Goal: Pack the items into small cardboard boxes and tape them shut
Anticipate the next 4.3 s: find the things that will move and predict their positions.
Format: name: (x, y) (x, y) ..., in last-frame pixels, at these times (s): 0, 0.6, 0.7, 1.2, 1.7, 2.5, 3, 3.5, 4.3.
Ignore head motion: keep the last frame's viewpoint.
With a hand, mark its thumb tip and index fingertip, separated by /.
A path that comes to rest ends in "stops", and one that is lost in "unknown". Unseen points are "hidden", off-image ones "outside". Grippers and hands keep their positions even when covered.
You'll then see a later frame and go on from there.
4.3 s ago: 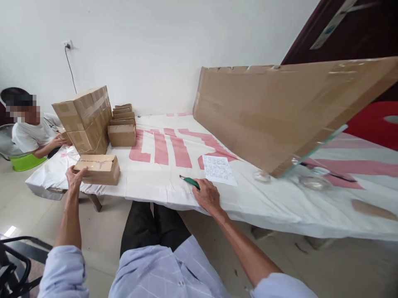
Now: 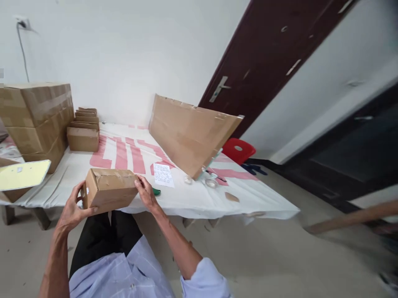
small cardboard box: (111, 190) (112, 190) (112, 192) (117, 193) (116, 194) (118, 194) (119, 195) (118, 196) (120, 192)
small white sticker: (87, 190) (104, 188) (108, 188) hidden hidden hidden hidden hidden hidden
left hand: (97, 205)/(87, 181) (113, 207)/(101, 179) (115, 207)/(103, 180) (118, 209)/(108, 180) (119, 208)/(107, 179) (120, 209)/(108, 179) (118, 209)/(109, 179) (117, 212)/(106, 179) (110, 209)/(100, 180)
right hand: (135, 180)/(134, 176) (112, 184)/(108, 183) (110, 189)/(107, 186) (112, 188)/(112, 190) (111, 190)/(112, 192) (111, 189)/(111, 191) (111, 190)/(112, 193) (109, 192)/(109, 191) (100, 176)/(107, 179)

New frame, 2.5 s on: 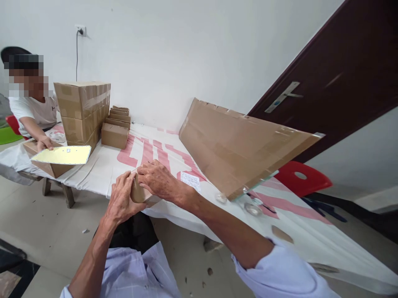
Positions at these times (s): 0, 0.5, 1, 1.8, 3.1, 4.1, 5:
small cardboard box: (143, 190) (144, 191) (142, 192) (146, 188) (142, 170) stops
yellow card: (62, 155) (62, 155) (62, 155) (62, 155) (108, 172) hidden (180, 182)
small white sticker: hidden hidden hidden hidden (171, 188) (223, 181) (211, 184)
small white sticker: (68, 151) (68, 151) (68, 151) (68, 151) (109, 164) hidden (188, 181)
left hand: (145, 203)/(138, 173) (143, 203)/(139, 173) (142, 206)/(136, 173) (135, 201)/(130, 172) (105, 176)/(102, 171) unknown
right hand: (140, 183)/(140, 185) (140, 183)/(140, 186) (137, 185)/(137, 184) (135, 167)/(140, 172) (174, 185)/(170, 192) (223, 182)/(220, 188) (212, 189)/(211, 192)

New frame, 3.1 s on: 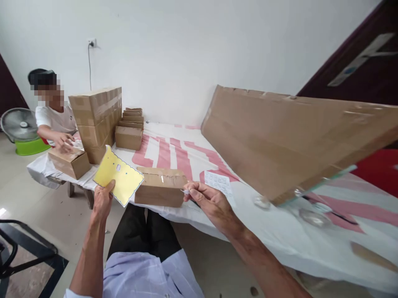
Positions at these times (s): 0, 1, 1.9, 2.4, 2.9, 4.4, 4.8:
yellow card: (118, 176) hidden (201, 184) stops
small white sticker: (186, 191) (261, 181) (245, 185) (244, 186) (244, 186) (243, 181) (243, 181)
small white sticker: (119, 168) hidden (211, 182) (209, 183) (208, 184) (215, 176) (215, 177)
right hand: (190, 188)/(187, 195) (261, 182)/(258, 189) (246, 191)/(245, 194) (245, 192)/(242, 196) (247, 193)/(240, 194) (204, 189)/(202, 185) (206, 191)/(205, 188)

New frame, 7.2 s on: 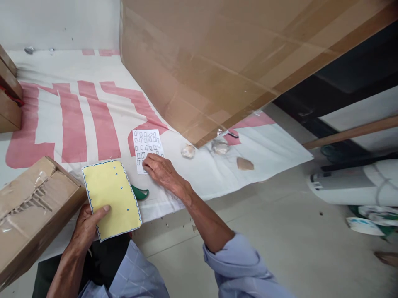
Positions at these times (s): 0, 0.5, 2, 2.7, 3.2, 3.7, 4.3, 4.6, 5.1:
green utility knife: (140, 193) (140, 193) (140, 193) (140, 193) (140, 193) (140, 193) (126, 195) (127, 200) (112, 204)
yellow card: (112, 199) (112, 198) (183, 160) (162, 150) (149, 149) (162, 150) (160, 148) (160, 152) (160, 152)
left hand: (114, 207)/(114, 205) (111, 208)/(114, 205) (116, 213)/(120, 211) (113, 211)/(120, 208) (112, 210)/(120, 208) (112, 208)/(120, 203) (127, 198)/(136, 190) (131, 204)/(140, 194) (89, 249)/(94, 235)
right hand: (145, 166)/(143, 170) (145, 168)/(143, 173) (198, 161)/(198, 162) (173, 147)/(175, 148) (157, 146)/(163, 148) (175, 147)/(176, 149) (177, 150)/(174, 147) (164, 158)/(159, 158) (119, 190)/(119, 187)

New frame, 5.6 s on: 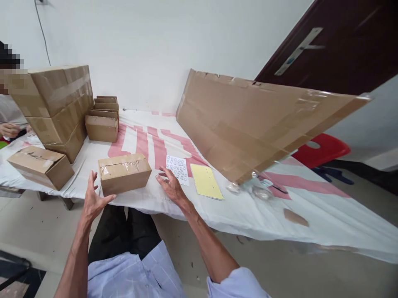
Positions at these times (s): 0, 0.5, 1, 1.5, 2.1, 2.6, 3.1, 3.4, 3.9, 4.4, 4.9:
small cardboard box: (124, 174) (129, 179) (127, 187) (126, 190) (122, 192) (123, 195) (125, 199) (127, 203) (128, 202) (123, 201) (122, 198)
green utility knife: hidden hidden hidden (168, 188) (147, 182) (137, 198) (105, 203) (104, 203) (136, 194) (171, 190) (175, 198)
left hand: (115, 194)/(92, 169) (116, 199)/(100, 172) (109, 208)/(97, 177) (109, 207)/(99, 187) (105, 209)/(99, 190) (105, 212)/(100, 191) (107, 216)/(104, 192) (108, 220)/(105, 189) (105, 221)/(103, 192) (101, 218)/(99, 190) (100, 207)/(96, 179)
right hand: (157, 176)/(157, 167) (150, 175)/(148, 176) (156, 185)/(155, 181) (175, 193)/(173, 191) (152, 183)/(151, 185) (142, 192)/(139, 190) (121, 191)/(119, 194) (118, 191)/(120, 194) (141, 187)/(153, 190) (171, 190)/(173, 189) (148, 181)/(142, 168)

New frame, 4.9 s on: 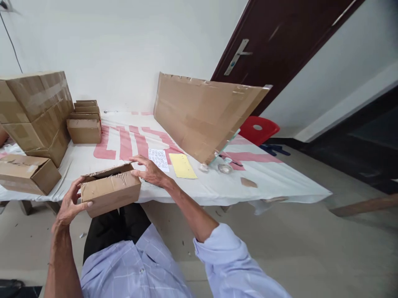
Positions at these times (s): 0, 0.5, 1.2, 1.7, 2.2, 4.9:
scrap of clear tape: hidden hidden hidden (119, 182) (116, 186) (208, 159)
left hand: (92, 201)/(85, 178) (89, 202)/(85, 178) (93, 207)/(89, 178) (96, 210)/(91, 178) (97, 210)/(92, 179) unknown
right hand: (132, 171)/(126, 161) (128, 162)/(130, 165) (127, 161)/(129, 165) (121, 179)/(120, 184) (118, 185)/(117, 188) (208, 160)/(206, 161)

